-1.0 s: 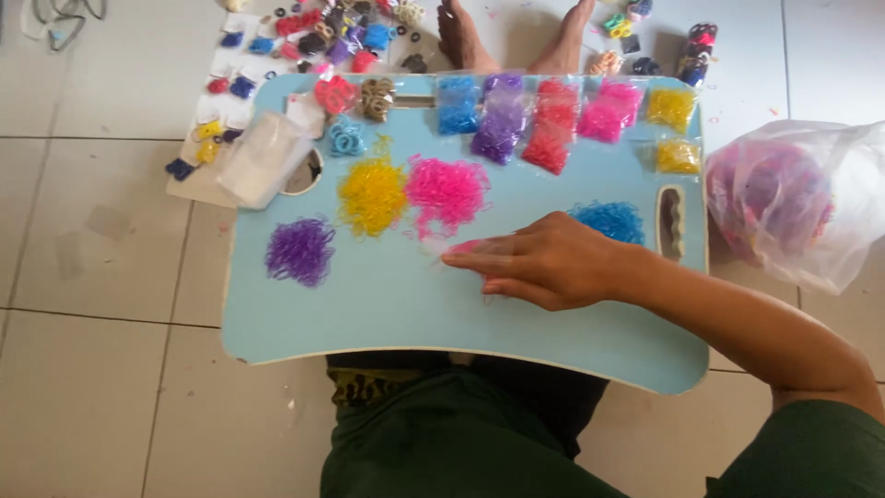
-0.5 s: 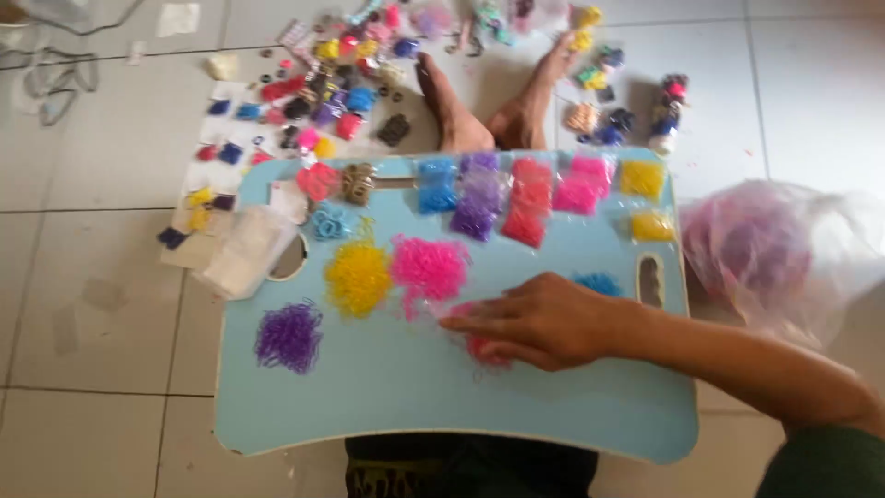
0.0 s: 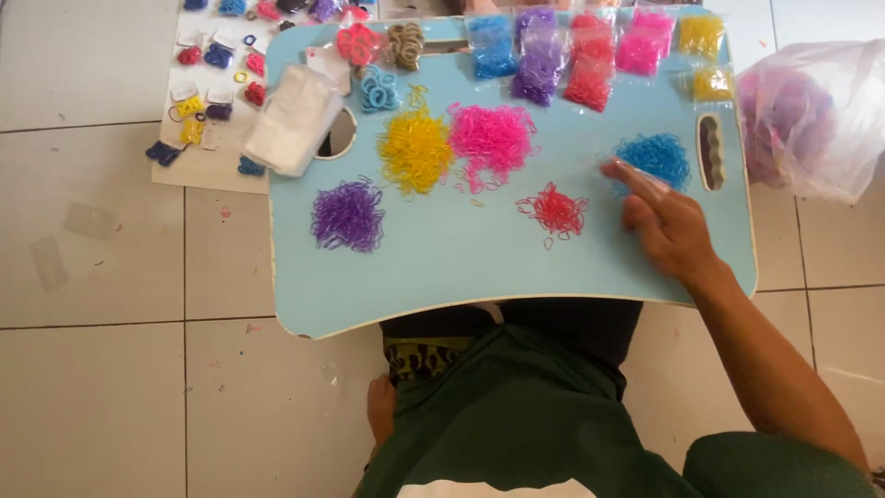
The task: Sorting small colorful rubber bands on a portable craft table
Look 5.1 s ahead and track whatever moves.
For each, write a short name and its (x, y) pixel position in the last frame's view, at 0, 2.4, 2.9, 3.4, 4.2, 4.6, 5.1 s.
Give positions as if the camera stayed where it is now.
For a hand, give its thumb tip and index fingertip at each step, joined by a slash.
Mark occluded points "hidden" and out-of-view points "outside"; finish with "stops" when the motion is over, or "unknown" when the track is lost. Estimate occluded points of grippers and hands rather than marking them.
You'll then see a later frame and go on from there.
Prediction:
small clear plastic bag: (636, 180) (655, 204) (639, 228) (586, 240) (517, 257) stops
left hand: (388, 372)/(393, 367) outside/(412, 490) (529, 324)/(531, 279) (569, 273)/(587, 260) (536, 262)/(523, 255) (540, 264)/(521, 249) (553, 268)/(521, 252)
right hand: (637, 201)/(616, 165) (658, 217)/(636, 183) (653, 245)/(620, 212) (570, 332)/(562, 313) (589, 231)/(588, 215) (586, 217)/(584, 212) (575, 250)/(573, 245)

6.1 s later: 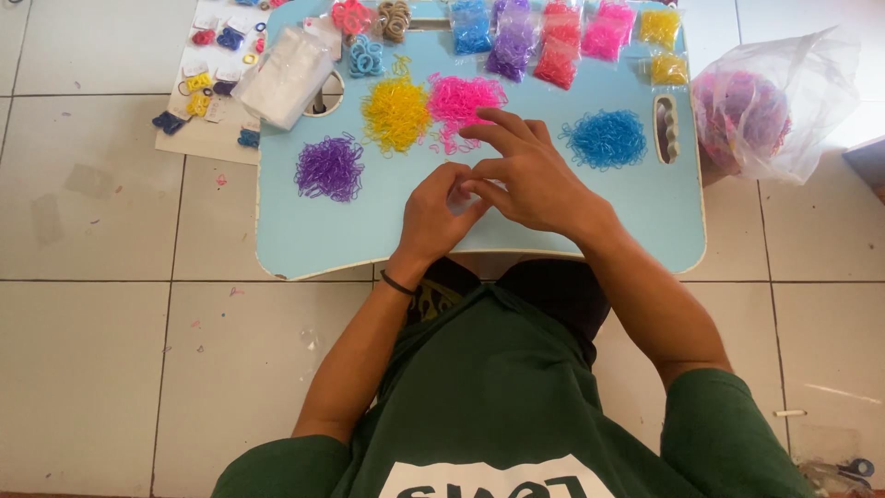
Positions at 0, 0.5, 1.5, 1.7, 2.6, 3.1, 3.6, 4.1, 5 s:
small clear plastic bag: (462, 194) (461, 188) (455, 180) (454, 177) (472, 187) stops
left hand: (488, 197)/(473, 183) (483, 195)/(464, 172) (480, 188)/(458, 160) (483, 190)/(459, 161) (495, 204)/(471, 162) stops
right hand: (464, 185)/(467, 188) (485, 174)/(477, 174) (503, 186)/(506, 186) (500, 197)/(505, 187) (495, 171)/(493, 165) (499, 175)/(492, 168) (504, 166)/(497, 160) (539, 181)/(543, 173) (507, 162)/(501, 161)

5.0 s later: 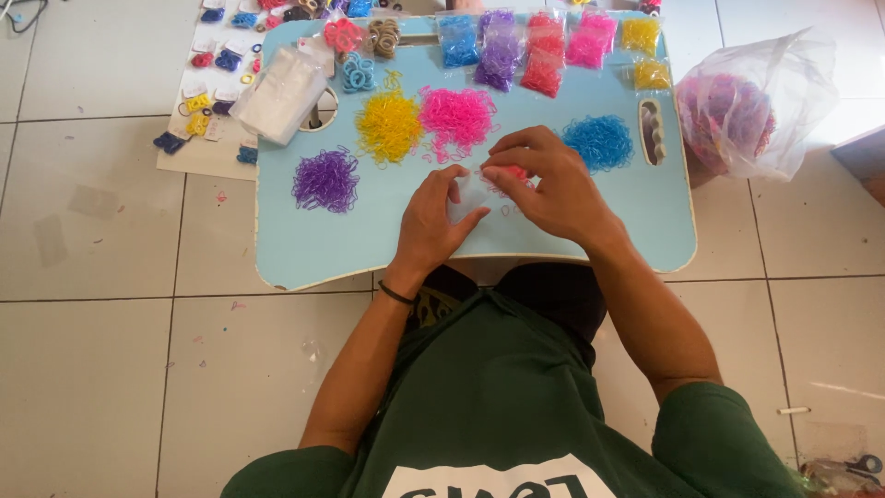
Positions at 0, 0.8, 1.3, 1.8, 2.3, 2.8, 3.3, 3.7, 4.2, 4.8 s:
right hand: (495, 169)/(490, 168) (532, 160)/(525, 158) (499, 159)/(493, 155) (523, 165)/(520, 161) (510, 166)/(504, 160) (516, 164)/(510, 154) (519, 160)/(517, 157) (500, 164)/(494, 160) (513, 158)/(508, 156) (510, 164)/(511, 155)

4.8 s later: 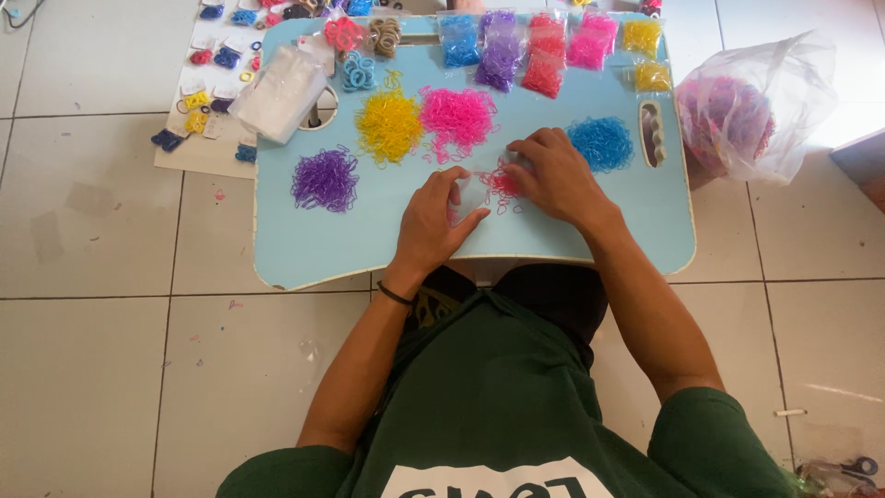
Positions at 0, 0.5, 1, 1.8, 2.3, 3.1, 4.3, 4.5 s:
small clear plastic bag: (467, 196) (469, 196) (469, 198) (456, 188) (468, 175) (456, 200) stops
left hand: (485, 209)/(465, 173) (486, 210)/(466, 174) (488, 211)/(468, 174) (471, 199)/(448, 158) (463, 199)/(457, 191) (473, 210)/(454, 171) (478, 214)/(460, 172) (480, 214)/(459, 170)
right hand: (512, 164)/(512, 155) (520, 150)/(519, 150) (493, 175)/(489, 174) (493, 173)/(490, 175) (492, 186)/(489, 184) (530, 174)/(529, 159) (520, 163)/(516, 150) (512, 192)/(515, 168)

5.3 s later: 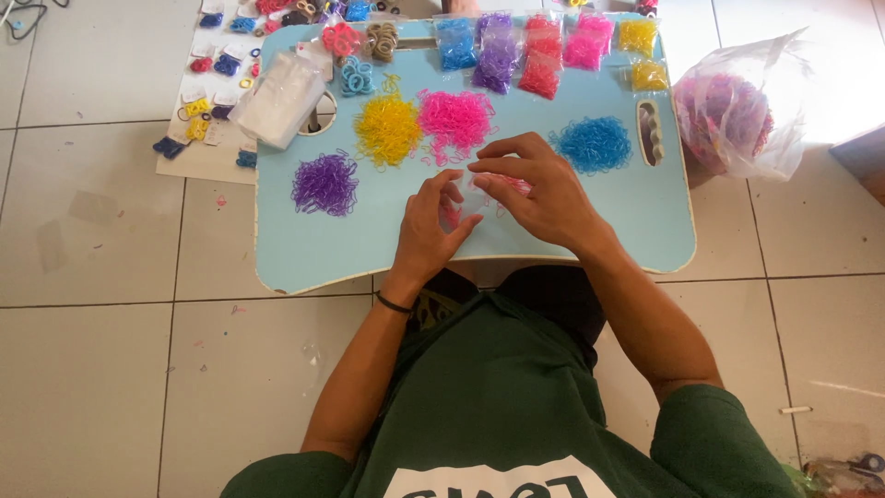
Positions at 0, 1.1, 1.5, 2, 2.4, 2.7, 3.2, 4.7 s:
small clear plastic bag: (460, 201) (459, 204) (461, 204) (449, 198) (424, 190) (456, 196) (454, 201) (413, 193)
left hand: (478, 216)/(458, 174) (479, 216)/(458, 173) (479, 216)/(459, 175) (470, 208)/(442, 167) (452, 193)/(417, 159) (475, 212)/(449, 168) (474, 210)/(445, 165) (438, 190)/(398, 163)
right hand: (484, 171)/(475, 164) (503, 160)/(503, 154) (470, 175)/(463, 174) (489, 182)/(482, 163) (488, 183)/(487, 186) (493, 162)/(494, 145) (490, 161)/(475, 153) (500, 199)/(498, 184)

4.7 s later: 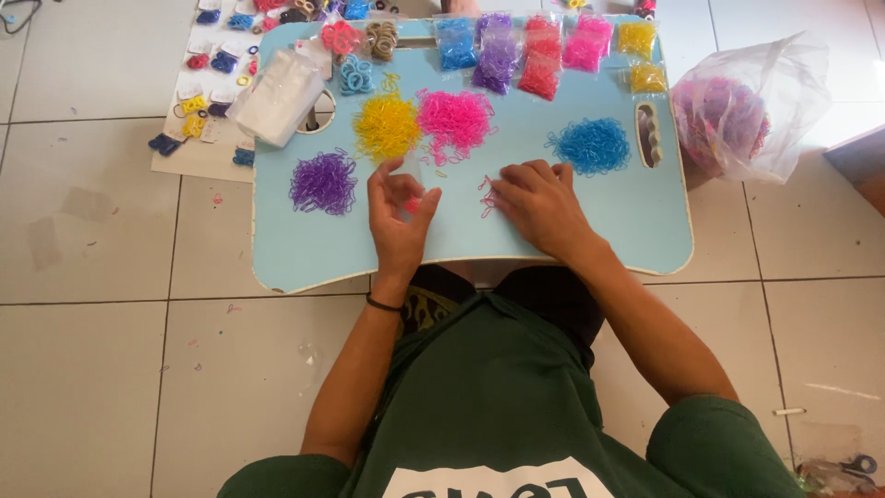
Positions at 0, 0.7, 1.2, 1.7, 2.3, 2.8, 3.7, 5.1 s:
small clear plastic bag: (412, 192) (454, 204) (459, 210) (451, 205) (451, 205) stops
left hand: (437, 189)/(397, 161) (474, 214)/(451, 172) (481, 219)/(460, 173) (472, 213)/(440, 164) (473, 214)/(442, 164) (478, 218)/(452, 168) (475, 214)/(445, 163) (479, 216)/(453, 169)
right hand: (499, 199)/(497, 184) (510, 169)/(507, 158) (482, 186)/(466, 179) (541, 170)/(535, 149) (529, 175)/(524, 166) (480, 174)/(483, 162) (499, 194)/(489, 193) (471, 187)/(455, 188)

